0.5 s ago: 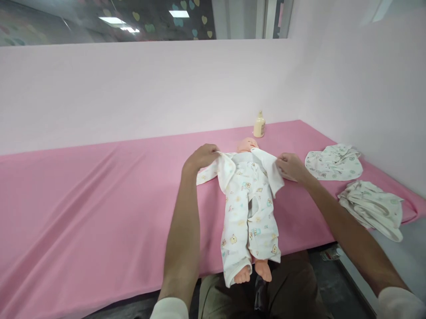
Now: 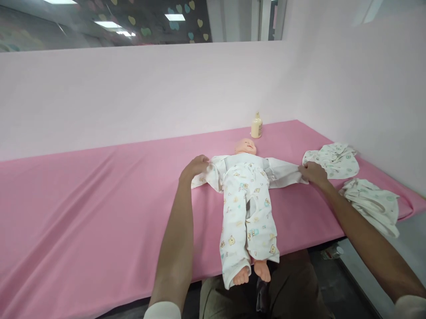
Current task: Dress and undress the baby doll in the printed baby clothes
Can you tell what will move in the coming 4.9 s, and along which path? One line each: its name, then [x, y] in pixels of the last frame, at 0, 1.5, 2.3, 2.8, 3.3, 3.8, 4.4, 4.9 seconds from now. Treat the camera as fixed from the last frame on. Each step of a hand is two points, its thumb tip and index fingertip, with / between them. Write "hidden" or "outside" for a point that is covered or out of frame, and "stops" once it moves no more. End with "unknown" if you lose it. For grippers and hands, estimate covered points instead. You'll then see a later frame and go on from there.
white baby shirt with yellow print: [272, 172] [217, 180] [213, 185] [214, 187] [213, 188] [215, 189] [278, 174] [282, 174]
right hand: [302, 169]/[303, 172] [228, 169]/[223, 159] [216, 174]/[210, 170] [218, 164]/[216, 160] [203, 171]/[202, 162] [293, 159]/[294, 162] [300, 172]/[301, 175] [302, 168]/[302, 169]

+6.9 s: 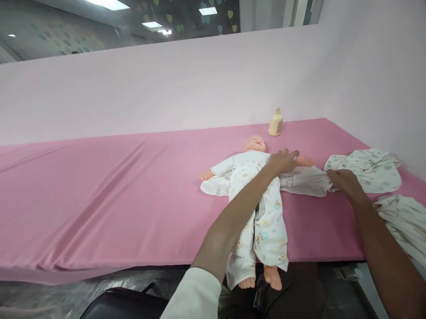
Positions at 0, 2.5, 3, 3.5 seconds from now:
baby doll: [252, 174] hidden hidden [268, 170]
white baby shirt with yellow print: [303, 182] [230, 179] [205, 179] [176, 179]
left hand: [294, 161]/[297, 157] [222, 177]/[216, 176] [168, 162]/[163, 170] [178, 172]/[176, 169]

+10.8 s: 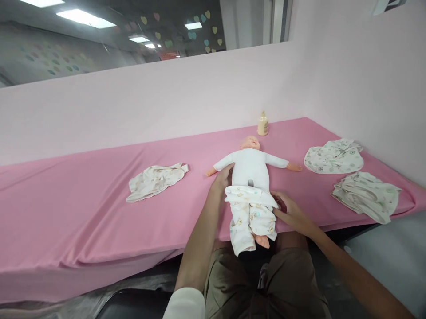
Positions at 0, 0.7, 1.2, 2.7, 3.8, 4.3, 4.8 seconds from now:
white baby pants with animal print: [252, 213] [253, 219] [256, 219] [261, 244] [257, 283] [239, 181] [254, 188]
left hand: [236, 161]/[242, 168] [240, 213]/[236, 208] [255, 252]/[235, 206] [252, 254]/[243, 230] [234, 288]/[232, 279] unknown
right hand: [272, 207]/[267, 193] [274, 205]/[268, 196] [273, 205]/[268, 197] [265, 246]/[270, 228] [282, 285]/[280, 271] [277, 182]/[268, 164] [277, 152]/[275, 142]

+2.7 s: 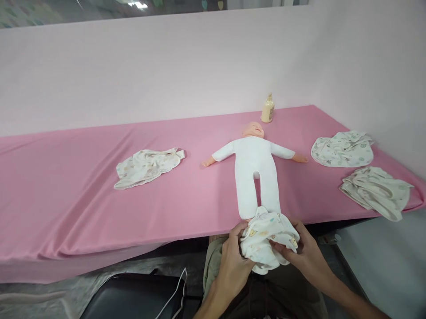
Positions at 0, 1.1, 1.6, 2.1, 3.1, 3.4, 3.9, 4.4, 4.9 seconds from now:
white baby pants with animal print: [268, 239] [267, 287] [252, 174] [273, 184] [274, 142] [307, 131] [243, 192] [188, 185] [124, 205]
left hand: [258, 249]/[247, 224] [242, 288]/[239, 278] unknown
right hand: [274, 242]/[277, 222] [295, 285]/[291, 270] [300, 176]/[288, 154] [304, 139]/[299, 127] [306, 30]/[315, 0] unknown

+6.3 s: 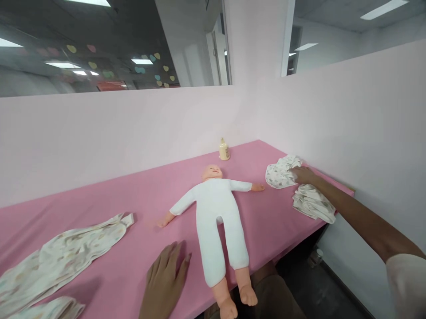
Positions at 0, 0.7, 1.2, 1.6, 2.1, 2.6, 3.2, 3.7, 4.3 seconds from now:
white baby shirt with green print: [283, 172] [249, 160] [191, 219] [168, 225] [184, 164] [197, 198] [147, 236] [178, 228] [184, 181]
left hand: [184, 259]/[183, 245] [201, 217]/[184, 197] [174, 171]/[172, 165] [169, 185]/[170, 169] [118, 160]/[123, 163] [131, 157]/[136, 159] [161, 162]/[164, 157] [138, 160]/[142, 154] [178, 182]/[177, 189]
right hand: [297, 178]/[289, 171] [245, 130]/[247, 133] [205, 158]/[205, 142] [216, 176]/[214, 177] [237, 132]/[235, 134] [232, 147]/[229, 144] [201, 232]/[175, 253] [178, 174]/[173, 176] [190, 111]/[190, 107]

